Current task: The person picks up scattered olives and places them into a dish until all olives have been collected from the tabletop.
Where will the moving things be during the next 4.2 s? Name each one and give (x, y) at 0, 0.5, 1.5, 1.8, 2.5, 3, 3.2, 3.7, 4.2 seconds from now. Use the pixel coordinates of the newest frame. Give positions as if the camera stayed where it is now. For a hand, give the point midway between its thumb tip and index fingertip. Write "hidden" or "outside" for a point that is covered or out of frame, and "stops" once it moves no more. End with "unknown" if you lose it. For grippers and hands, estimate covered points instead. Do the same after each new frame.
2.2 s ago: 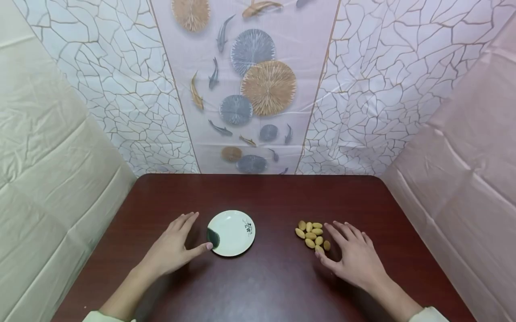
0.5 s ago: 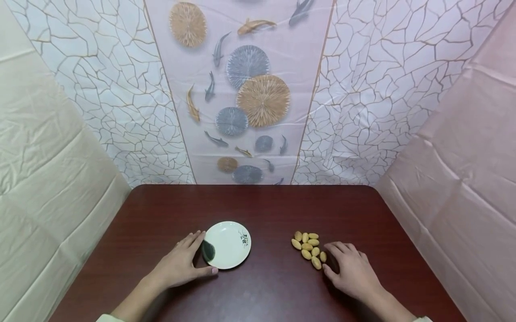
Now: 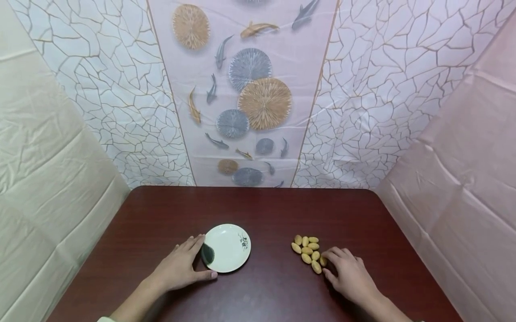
yellow olive: (323, 261) (324, 261) (327, 260) (325, 257) (316, 251) (307, 250) (304, 249) (297, 249) (290, 250)
right hand: (326, 264) (325, 263) (328, 261) (326, 259) (317, 251) (309, 249) (306, 249) (299, 248) (293, 251)

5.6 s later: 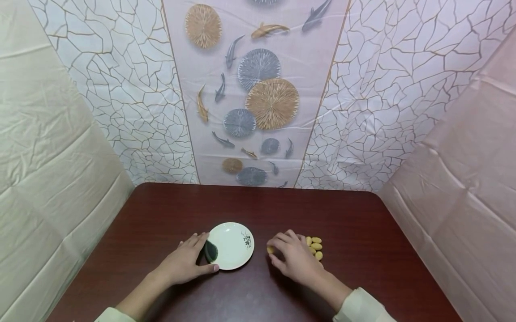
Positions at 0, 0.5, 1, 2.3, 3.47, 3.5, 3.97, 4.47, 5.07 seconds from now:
yellow olive: (271, 250) (264, 248) (257, 249) (246, 248) (238, 255) stops
right hand: (273, 249) (267, 247) (259, 247) (250, 248) (254, 251) (254, 251) (269, 252) (283, 251) (295, 251)

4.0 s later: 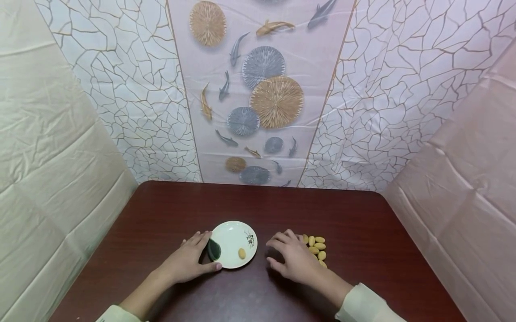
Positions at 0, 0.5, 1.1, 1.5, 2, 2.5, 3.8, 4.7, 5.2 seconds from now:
yellow olive: (303, 247) (303, 247) (303, 247) (303, 247) (302, 247) (300, 247) (284, 243) (265, 243) (258, 244)
right hand: (272, 251) (286, 250) (298, 251) (302, 249) (305, 247) (303, 248) (287, 243) (270, 243) (262, 245)

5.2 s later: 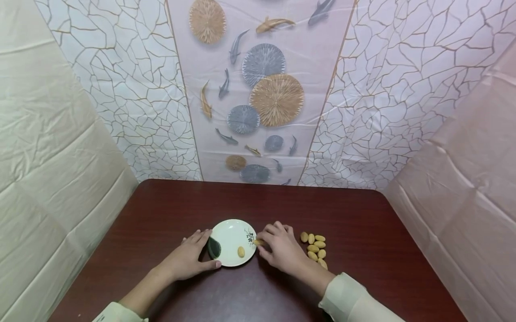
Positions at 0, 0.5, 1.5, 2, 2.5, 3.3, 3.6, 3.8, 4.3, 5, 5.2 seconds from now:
yellow olive: (258, 242) (252, 244) (246, 245) stops
right hand: (262, 243) (256, 245) (250, 244) (255, 242) (267, 242) (289, 243) (297, 245) (302, 245) (309, 251) (314, 257) (314, 256)

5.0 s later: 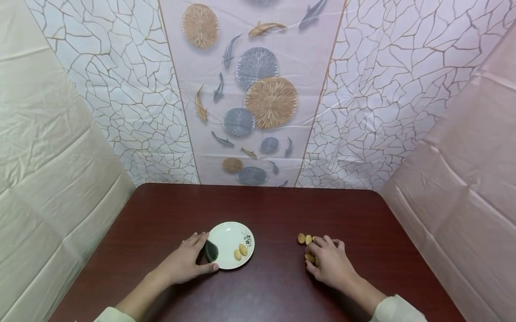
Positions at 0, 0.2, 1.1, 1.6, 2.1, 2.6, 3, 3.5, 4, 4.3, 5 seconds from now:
yellow olive: (310, 258) (310, 257) (295, 252) (281, 247) (265, 242) (252, 240) (244, 241) (237, 242) (235, 244) (234, 245) (231, 248)
right hand: (311, 258) (311, 257) (298, 251) (283, 246) (267, 243) (254, 242) (246, 242) (239, 243) stops

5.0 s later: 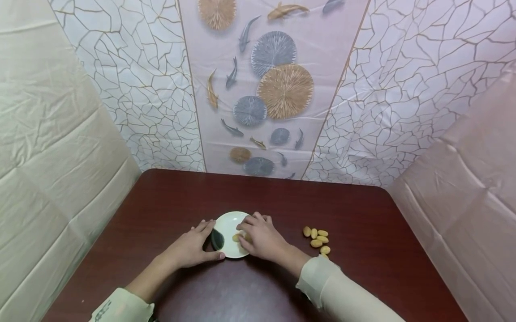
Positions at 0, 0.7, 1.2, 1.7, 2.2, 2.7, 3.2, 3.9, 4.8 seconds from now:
right hand: (243, 233) (262, 233) (280, 238) (291, 239) (301, 238) (307, 237) (307, 234) stops

